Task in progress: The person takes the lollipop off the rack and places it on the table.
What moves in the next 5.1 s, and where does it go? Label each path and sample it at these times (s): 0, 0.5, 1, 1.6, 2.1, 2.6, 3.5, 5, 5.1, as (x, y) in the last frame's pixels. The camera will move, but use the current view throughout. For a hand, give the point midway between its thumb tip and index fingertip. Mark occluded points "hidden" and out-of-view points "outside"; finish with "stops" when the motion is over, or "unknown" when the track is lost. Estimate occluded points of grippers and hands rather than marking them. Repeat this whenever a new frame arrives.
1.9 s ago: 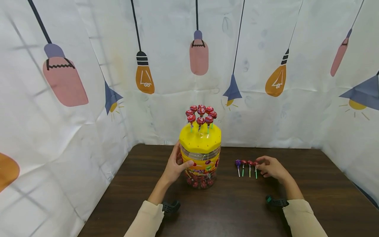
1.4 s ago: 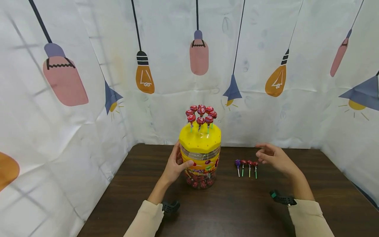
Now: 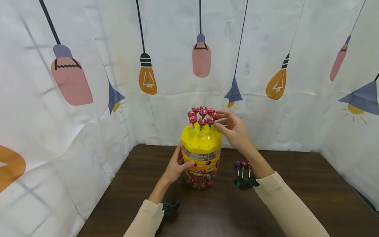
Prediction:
red lollipop with green stick: (215, 117) (215, 117) (215, 116) (221, 113) (231, 129) (242, 139) (260, 145) (263, 163) (262, 164)
right hand: (210, 118) (209, 117) (209, 115) (214, 112) (224, 129) (235, 140) (254, 145) (257, 165) (256, 165)

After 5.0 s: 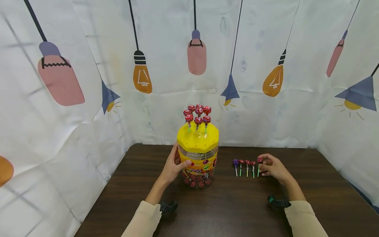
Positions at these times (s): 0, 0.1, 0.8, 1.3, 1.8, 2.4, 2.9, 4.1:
right hand: (254, 162) (254, 163) (253, 166) (253, 156) (242, 144) (215, 144) (205, 120) (199, 120)

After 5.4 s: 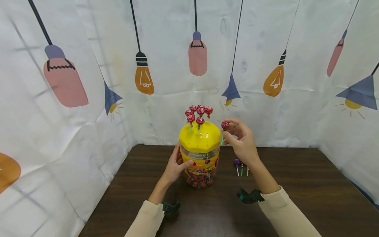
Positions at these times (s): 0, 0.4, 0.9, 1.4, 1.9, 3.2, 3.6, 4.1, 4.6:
red lollipop with green stick: (225, 126) (237, 139) (249, 147) (262, 148) (268, 153) (266, 164) stops
right hand: (218, 127) (230, 140) (244, 147) (257, 148) (262, 154) (261, 167) (262, 167) (259, 155) (231, 144)

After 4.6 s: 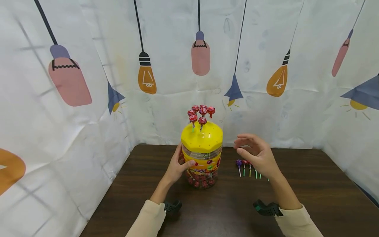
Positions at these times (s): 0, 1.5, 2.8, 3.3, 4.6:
red lollipop with yellow stick: (202, 122) (201, 121) (220, 136) (231, 146) (241, 168)
right hand: (233, 145) (194, 121) (214, 137) (226, 147) (235, 169)

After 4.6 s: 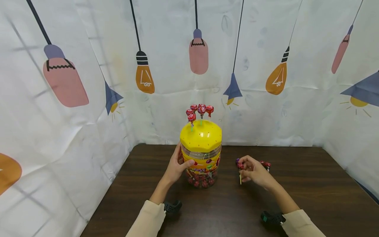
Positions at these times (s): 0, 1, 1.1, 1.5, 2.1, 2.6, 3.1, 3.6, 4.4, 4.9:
red lollipop with yellow stick: (240, 167) (241, 174) (240, 174) (240, 176) stops
right hand: (235, 168) (234, 176) (234, 177) (234, 178) (235, 171) (228, 147) (209, 109) (203, 108) (204, 104) (210, 105)

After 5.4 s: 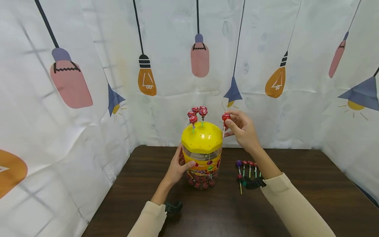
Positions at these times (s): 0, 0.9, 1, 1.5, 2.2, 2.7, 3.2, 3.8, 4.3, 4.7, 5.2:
red lollipop with white stick: (226, 118) (240, 140) (242, 142) (243, 156) (248, 168) (248, 174) (247, 178) stops
right hand: (220, 117) (236, 139) (237, 141) (238, 155) (243, 169) (243, 174) (241, 178) (241, 179) (239, 164) (223, 133) (201, 113)

